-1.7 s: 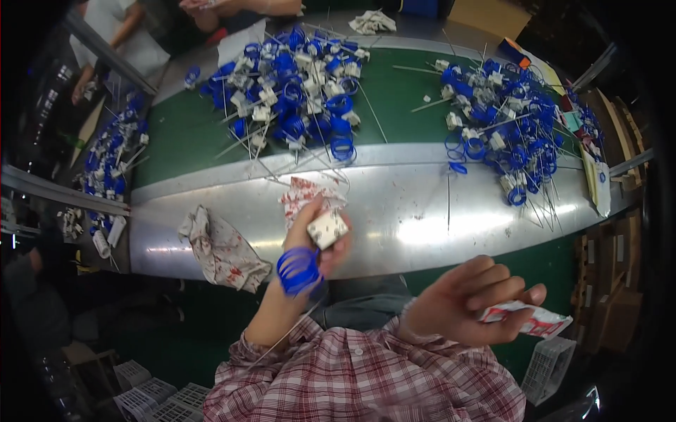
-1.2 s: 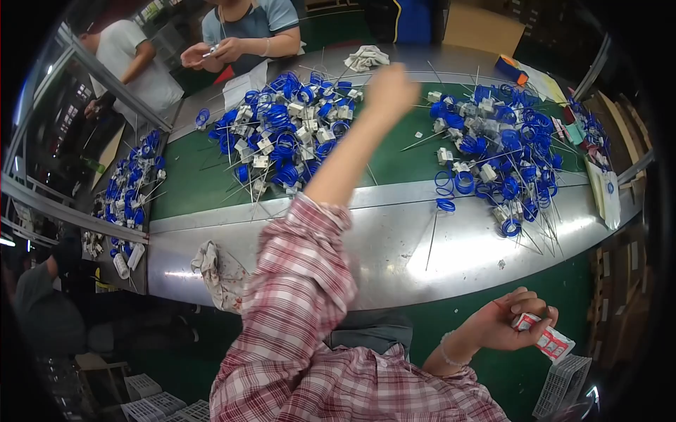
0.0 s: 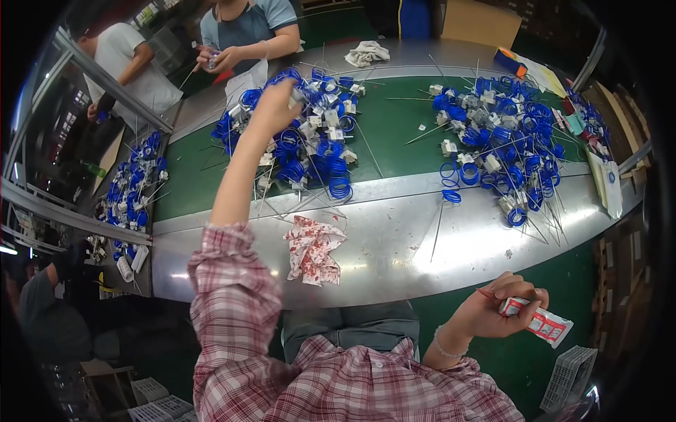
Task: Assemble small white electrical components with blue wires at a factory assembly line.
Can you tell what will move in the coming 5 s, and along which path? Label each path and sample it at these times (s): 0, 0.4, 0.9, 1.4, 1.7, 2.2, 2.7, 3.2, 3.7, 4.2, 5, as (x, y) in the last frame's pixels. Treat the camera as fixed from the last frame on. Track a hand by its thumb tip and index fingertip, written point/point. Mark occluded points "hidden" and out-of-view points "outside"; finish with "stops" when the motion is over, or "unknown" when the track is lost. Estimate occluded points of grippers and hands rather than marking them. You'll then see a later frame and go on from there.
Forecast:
red and white glue tube: (534, 319) (529, 304) (512, 295) (457, 377) (417, 418) (429, 410) (416, 415) (398, 420) (374, 415) (373, 416) (361, 401)
white component with blue coil: (295, 96) (295, 78) (138, 203) (283, 271) (316, 320) (306, 305) (319, 339) (325, 358) stops
left hand: (294, 106)/(293, 87) (285, 85)/(291, 72) (136, 217)/(139, 198) (268, 286)/(285, 257) (292, 334)/(323, 296) (319, 320)/(284, 301) (332, 363)/(319, 318) (350, 367)/(328, 322) (350, 369)/(330, 319) (348, 370)/(327, 314) (344, 368)/(332, 324)
right hand: (538, 302)/(535, 287) (531, 287)/(525, 273) (514, 277)/(504, 265) (464, 355)/(455, 340) (429, 408)/(419, 390) (445, 401)/(433, 386) (430, 415)/(419, 398) (400, 417)/(391, 403) (364, 405)/(366, 394) (330, 378)/(358, 392) (347, 396)/(347, 383)

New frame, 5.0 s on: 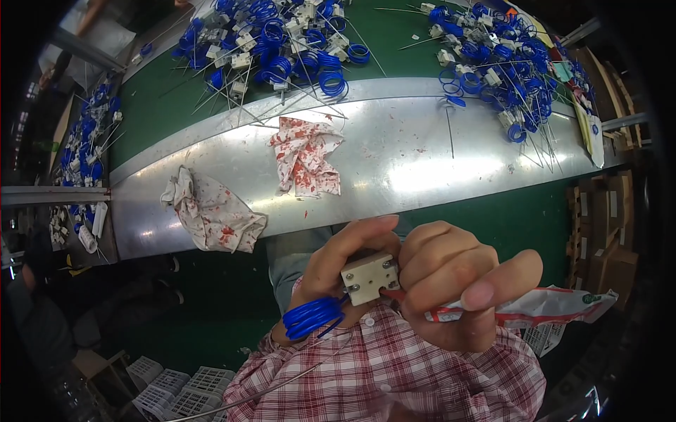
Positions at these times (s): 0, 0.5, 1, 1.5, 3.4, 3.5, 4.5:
red and white glue tube: (515, 307) (511, 323) (529, 270) (586, 242) (557, 243) (559, 252) (533, 362)
white component with blue coil: (370, 279) (371, 274) (380, 248) (436, 99) hidden hidden hidden
white component with blue coil: hidden hidden hidden hidden (148, 118) (147, 128) (387, 273)
left hand: (397, 288)/(388, 216) (399, 288)/(382, 208) (407, 271)/(393, 186) (459, 111)/(440, 79) (131, 132)/(157, 87) (126, 139)/(158, 90) (375, 193)/(419, 265)
right hand: (481, 312)/(481, 287) (492, 308)/(499, 294) (522, 266)/(517, 240) (579, 236)/(579, 214) (549, 208)/(545, 186) (551, 214)/(547, 194) (539, 356)/(550, 327)

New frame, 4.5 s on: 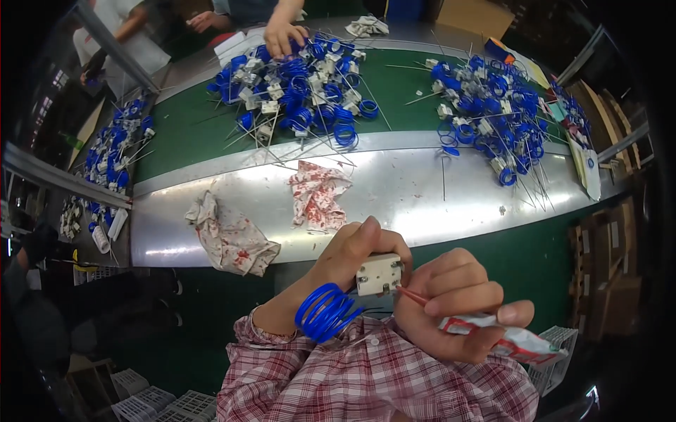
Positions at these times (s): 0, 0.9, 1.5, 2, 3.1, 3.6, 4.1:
red and white glue tube: (499, 337) (487, 318) (482, 304) (478, 293) (579, 270) (552, 230) (529, 215)
white component with blue coil: (378, 274) (387, 265) (379, 261) (374, 245) (495, 55) hidden hidden
left hand: (370, 210)/(405, 275) (380, 200)/(408, 269) (375, 193)/(406, 266) (368, 179)/(401, 248) (499, 47)/(490, 50) (262, 32)/(258, 36) (258, 61)/(249, 65)
right hand: (506, 334)/(506, 302) (486, 313)/(486, 284) (477, 305)/(474, 275) (465, 285)/(468, 256) (581, 245)/(581, 236) (547, 202)/(544, 196) (512, 181)/(510, 175)

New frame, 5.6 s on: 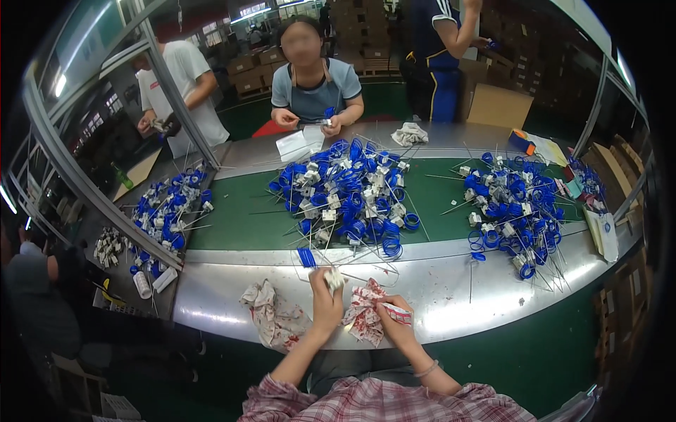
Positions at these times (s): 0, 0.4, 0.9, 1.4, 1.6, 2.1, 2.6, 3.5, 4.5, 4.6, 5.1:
red and white glue tube: (395, 312) (403, 309) (409, 307) (413, 304) (417, 304) (430, 301) (505, 334) (526, 335) (468, 375) (468, 374) (461, 376)
white component with blue coil: (334, 280) (357, 308) (363, 310) (365, 309) (366, 309) (347, 296) (379, 316) (330, 326) (394, 364) (395, 362) (395, 357)
left hand: (335, 284)/(326, 268) (362, 316)/(352, 300) (370, 315)/(359, 300) (372, 315)/(361, 300) (371, 316)/(362, 301) (357, 303)/(341, 285) (394, 318)/(379, 291) (310, 314)/(343, 314) (389, 315)/(412, 355) (389, 314)/(414, 354) (387, 310)/(411, 350)
right hand: (382, 305)/(383, 302) (385, 302)/(385, 300) (390, 301)/(389, 301) (395, 298)/(393, 298) (398, 298)/(396, 298) (412, 292)/(415, 290) (508, 313)/(495, 302) (536, 322)/(529, 299) (486, 380)/(460, 366) (486, 379)/(460, 365) (473, 386)/(451, 363)

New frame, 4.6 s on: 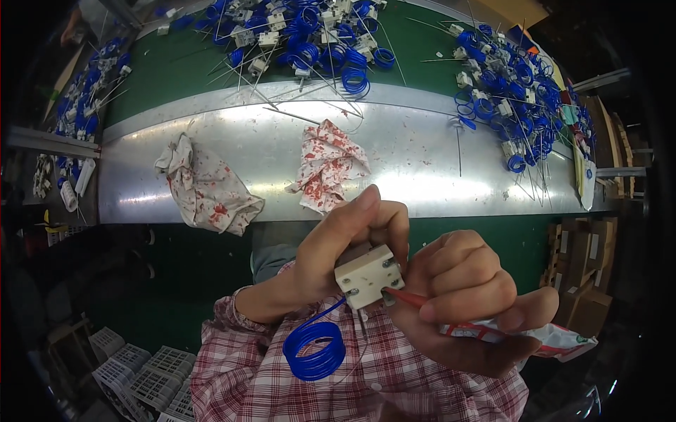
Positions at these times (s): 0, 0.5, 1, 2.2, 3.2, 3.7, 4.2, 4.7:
red and white glue tube: (512, 334) (504, 341) (518, 299) (552, 244) (545, 203) (373, 165) (386, 157) (390, 163)
white component with blue coil: (369, 275) (368, 263) (361, 253) (487, 48) hidden hidden hidden hidden
white rag with heavy red stains: (330, 165) (330, 165) (330, 165) (330, 165) (330, 165) (330, 165) (337, 173) (305, 165)
left hand: (360, 178)/(400, 258) (355, 168)/(395, 249) (354, 157)/(388, 238) (479, 19)/(501, 50) outside (297, 162)/(294, 146) (330, 165)/(332, 152) outside
right hand: (534, 348)/(505, 318) (518, 362)/(494, 315) (534, 310)/(496, 276) (558, 235)/(549, 217) (555, 198)/(538, 176) (359, 152)/(359, 145) (381, 144)/(371, 148) (398, 153)/(371, 158)

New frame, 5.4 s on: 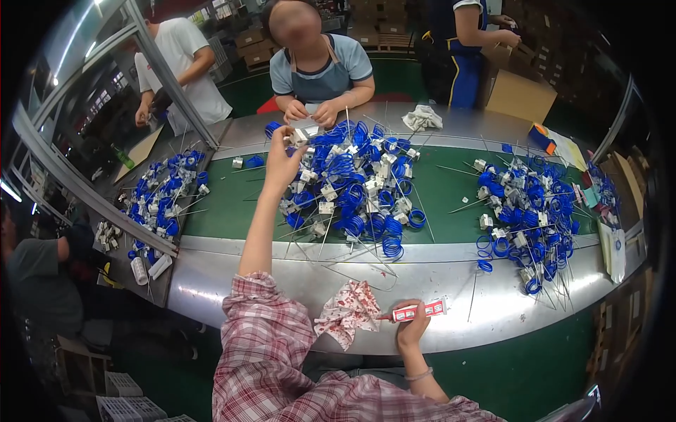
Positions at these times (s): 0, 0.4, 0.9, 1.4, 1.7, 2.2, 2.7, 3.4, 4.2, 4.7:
red and white glue tube: (418, 310) (418, 309) (420, 309) (420, 309) (398, 311) (406, 332) (435, 301) outside outside outside
white component with blue coil: (299, 137) (261, 143) (240, 151) (197, 144) (230, 242) (283, 341) (268, 334) (353, 390) (366, 393) (369, 386)
left hand: (307, 146)/(293, 131) (272, 146)/(260, 130) (250, 160)/(240, 138) (209, 148)/(187, 129) (255, 246)/(248, 232) (300, 351)/(289, 335) (298, 349)/(265, 327) (320, 350)/(377, 359) (346, 351)/(397, 363) (343, 339)/(392, 359)
right hand: (425, 302)/(404, 306) (424, 301)/(404, 305) (425, 300)/(406, 305) (424, 301)/(406, 305) (389, 305)/(387, 307) (394, 319)/(397, 319) (422, 292)/(420, 295) outside/(451, 416) outside/(423, 421) outside

